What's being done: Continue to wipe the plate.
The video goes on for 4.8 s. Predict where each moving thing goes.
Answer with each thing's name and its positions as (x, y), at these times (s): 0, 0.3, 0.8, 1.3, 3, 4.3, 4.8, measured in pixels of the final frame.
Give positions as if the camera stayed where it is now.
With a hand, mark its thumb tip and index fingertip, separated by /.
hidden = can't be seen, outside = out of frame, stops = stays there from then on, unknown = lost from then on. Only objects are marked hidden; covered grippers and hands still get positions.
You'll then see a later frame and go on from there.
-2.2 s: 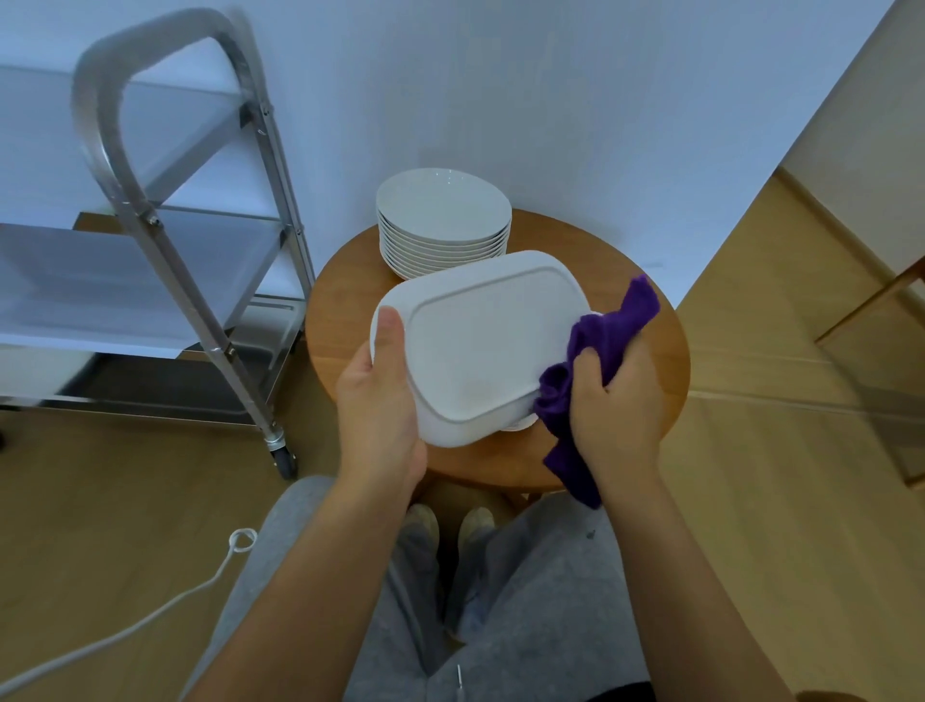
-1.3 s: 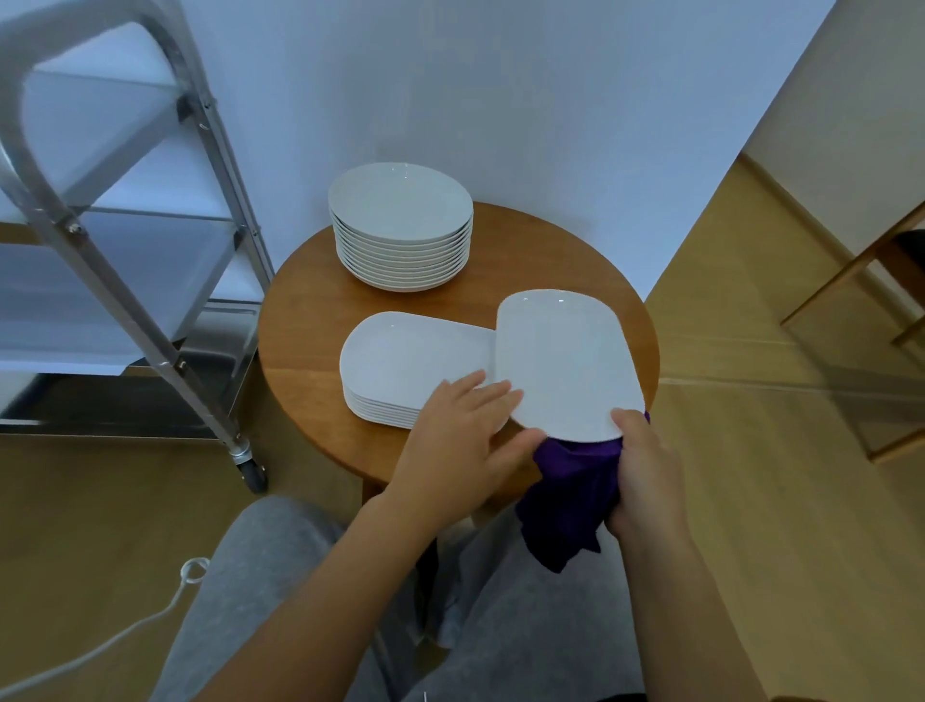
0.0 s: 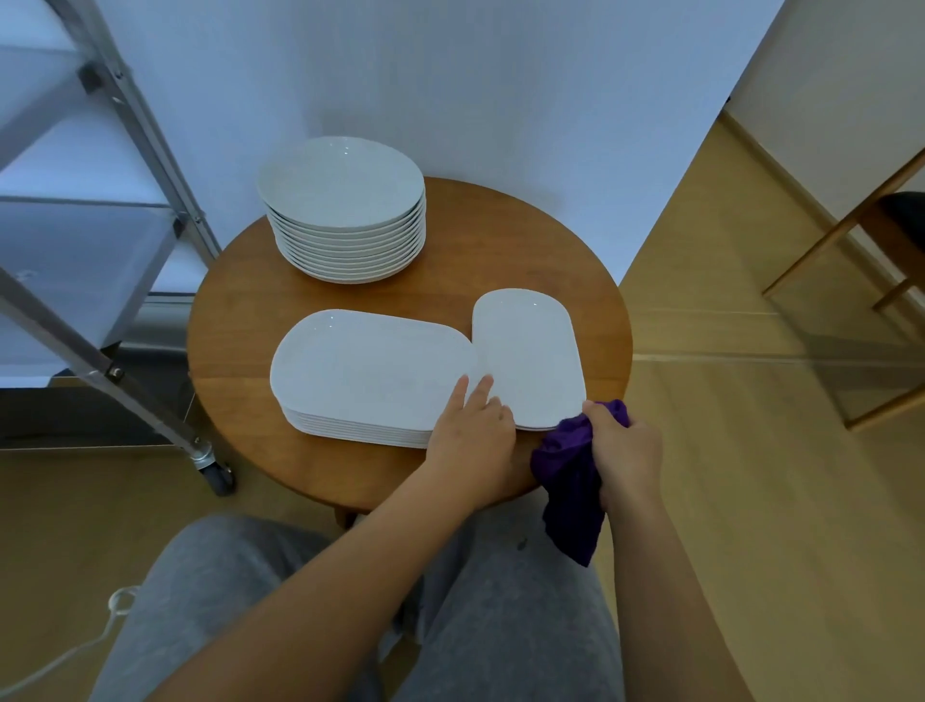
purple cloth: (574, 478) (534, 450) (483, 440) (488, 446) (311, 392) (442, 426) (491, 399)
white oblong plate: (376, 369) (376, 369) (376, 369) (368, 371) (393, 359) (394, 486) (354, 384)
left hand: (533, 439)/(514, 394) (434, 385)/(429, 346) (290, 356)/(281, 358) (271, 356)/(267, 360) (334, 382)/(289, 367) (274, 371)/(307, 391) (184, 319)/(206, 345)
right hand: (586, 406)/(591, 427) (536, 368)/(538, 374) (474, 361)/(478, 367) (496, 364)/(502, 366) (237, 417)/(265, 360) (364, 422)/(352, 353) (463, 353)/(488, 316)

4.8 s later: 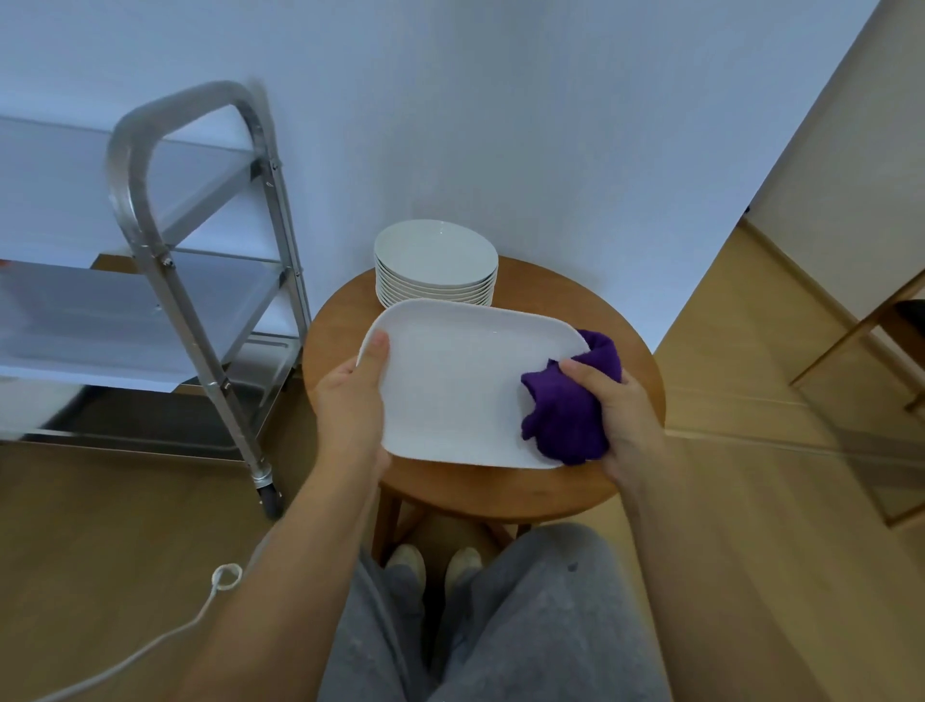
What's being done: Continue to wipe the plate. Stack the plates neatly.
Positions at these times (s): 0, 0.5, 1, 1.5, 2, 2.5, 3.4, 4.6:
purple cloth: (569, 405) (535, 405) (512, 426) (586, 428) (625, 405) (555, 412) (554, 420) (647, 473)
white oblong plate: (474, 384) (514, 360) (458, 348) (495, 396) (505, 405) (496, 402) (475, 374) (607, 369)
left hand: (379, 325)/(390, 343) (434, 365)/(445, 370) (401, 323)/(412, 328) (422, 388)/(370, 303) (455, 418)/(449, 391) (437, 341)/(469, 376) (388, 328)/(421, 366) (580, 452)/(577, 423)
right hand: (556, 365)/(567, 348) (540, 367)/(568, 375) (514, 379)/(552, 371) (563, 392)/(577, 406) (617, 389)/(599, 387) (555, 352)/(580, 338) (568, 377)/(582, 345) (637, 415)/(645, 415)

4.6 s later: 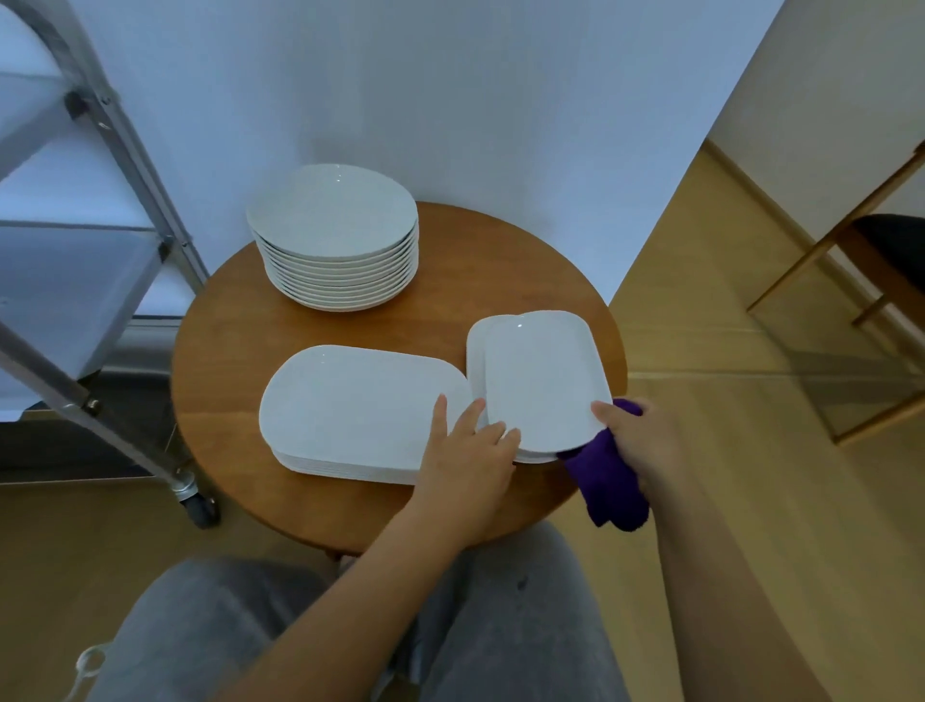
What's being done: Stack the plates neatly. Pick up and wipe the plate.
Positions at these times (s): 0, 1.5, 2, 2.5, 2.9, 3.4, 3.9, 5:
purple cloth: (607, 475) (474, 460) (477, 461) (497, 406) (402, 407) (251, 461) (419, 421) (346, 522)
white oblong plate: (546, 381) (423, 561) stops
white oblong plate: (367, 407) (367, 407) (362, 410) (364, 391) (417, 438) (381, 397) (366, 460) (416, 621)
left hand: (526, 462)/(523, 420) (277, 388)/(274, 385) (264, 392)/(269, 384) (259, 370)/(285, 371) (293, 401)/(327, 410) (208, 441)/(287, 435) (198, 438)/(270, 430) (250, 542)/(302, 527)
right hand: (594, 403)/(602, 404) (469, 402)/(487, 379) (471, 403)/(498, 389) (486, 372)/(549, 315) (372, 377)/(400, 308) (212, 478)/(220, 414) (416, 455)/(422, 404) (314, 490)/(313, 401)

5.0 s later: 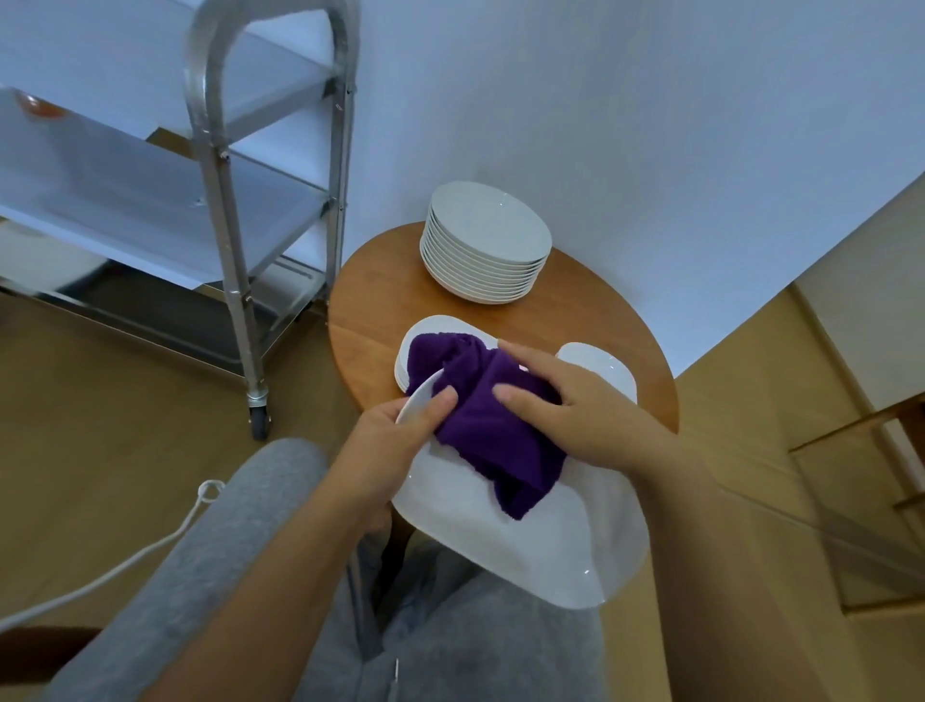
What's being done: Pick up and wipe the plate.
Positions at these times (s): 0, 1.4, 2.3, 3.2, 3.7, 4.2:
purple cloth: (488, 417) (592, 399) (555, 432) (512, 389) (489, 403) (602, 410)
white oblong plate: (520, 495) (556, 367) (493, 359) (545, 401) (474, 343) (537, 400)
left hand: (451, 391)/(462, 406) (454, 358)/(470, 373) (436, 319)/(448, 329) (474, 332)/(502, 328) (471, 287)/(483, 320) (473, 372)/(497, 371)
right hand: (489, 381)/(488, 333) (599, 362)/(613, 356) (555, 399)/(579, 398) (478, 372)/(507, 320) (496, 421)/(488, 405) (611, 378)/(622, 352)

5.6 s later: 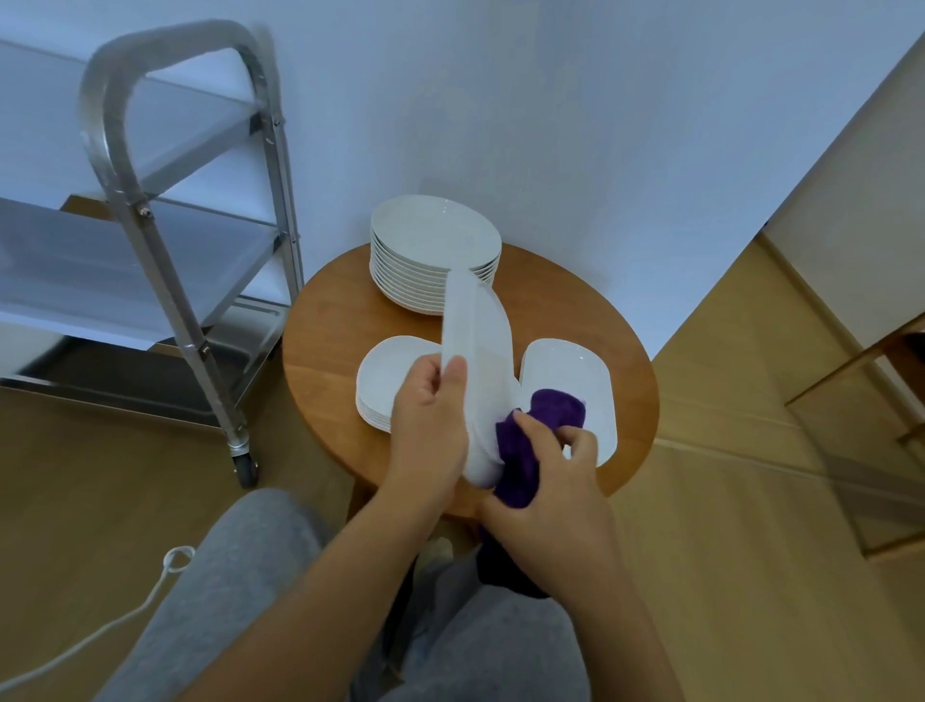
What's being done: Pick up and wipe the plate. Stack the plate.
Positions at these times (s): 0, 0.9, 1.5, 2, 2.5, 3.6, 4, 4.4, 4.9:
purple cloth: (528, 463) (581, 555) (589, 519) (594, 516) (561, 493) (487, 444) (494, 441) (485, 436) (545, 376)
white oblong plate: (477, 376) (601, 439) (585, 400) (579, 393) (568, 392) stops
white oblong plate: (400, 379) (400, 379) (400, 379) (400, 379) (400, 379) (400, 379) (430, 383) (435, 383) (467, 395)
left hand: (449, 345)/(466, 355) (547, 447)/(546, 464) (556, 453)/(528, 408) (543, 446)/(537, 400) (437, 392)/(425, 375) (357, 369)/(357, 380) (361, 364)/(355, 357) (372, 339)/(382, 353) (389, 343)/(406, 358)
right hand: (476, 478)/(514, 406) (630, 479)/(614, 491) (620, 464)/(617, 487) (606, 447)/(604, 468) (564, 419)/(563, 434) (504, 399)/(515, 383) (524, 397)/(531, 386) (497, 407)/(529, 384) (497, 369)/(564, 346)

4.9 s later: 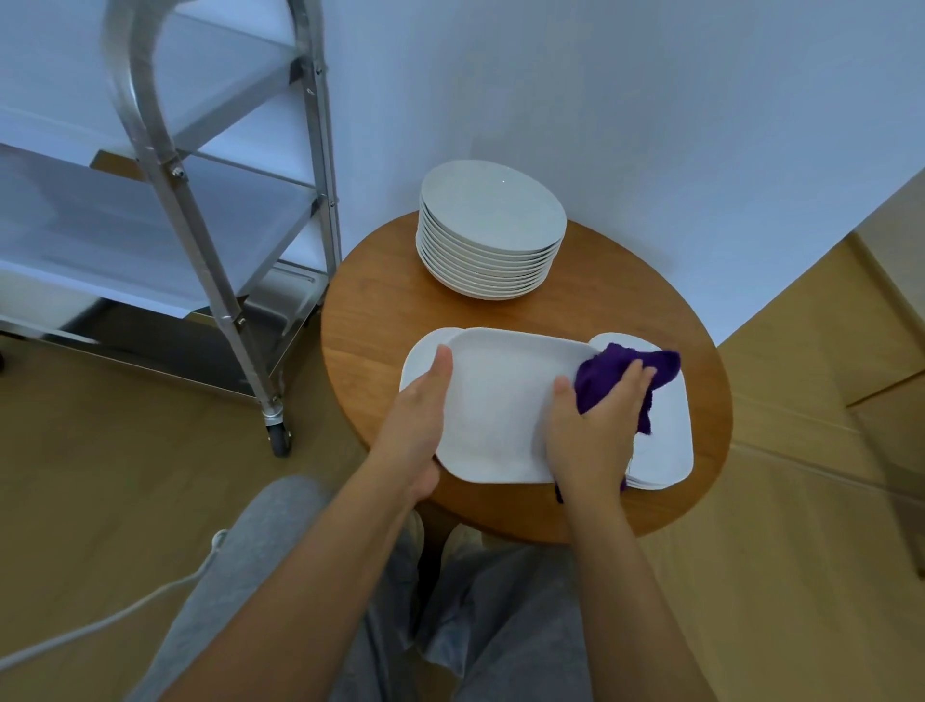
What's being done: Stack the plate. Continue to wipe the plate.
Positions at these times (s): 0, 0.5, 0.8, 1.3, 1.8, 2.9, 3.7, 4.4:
purple cloth: (619, 388) (455, 376) (455, 428) (577, 442) (520, 530) (525, 473) (567, 482) (661, 503)
white oblong plate: (528, 405) (530, 396) (513, 377) (516, 440) (564, 613) (517, 392) (497, 368) (542, 449)
left hand: (444, 342)/(459, 356) (412, 342)/(451, 360) (389, 339)/(433, 375) (404, 365)/(451, 382) (456, 460)/(496, 474) (405, 437)/(445, 431) (449, 410)/(470, 402) (462, 470)/(458, 442)
right hand: (563, 375)/(643, 353) (425, 385)/(436, 322) (434, 452)/(419, 405) (586, 467)/(586, 402) (467, 556)/(424, 402) (526, 447)/(591, 432) (549, 466)/(625, 431) (685, 513)/(583, 460)

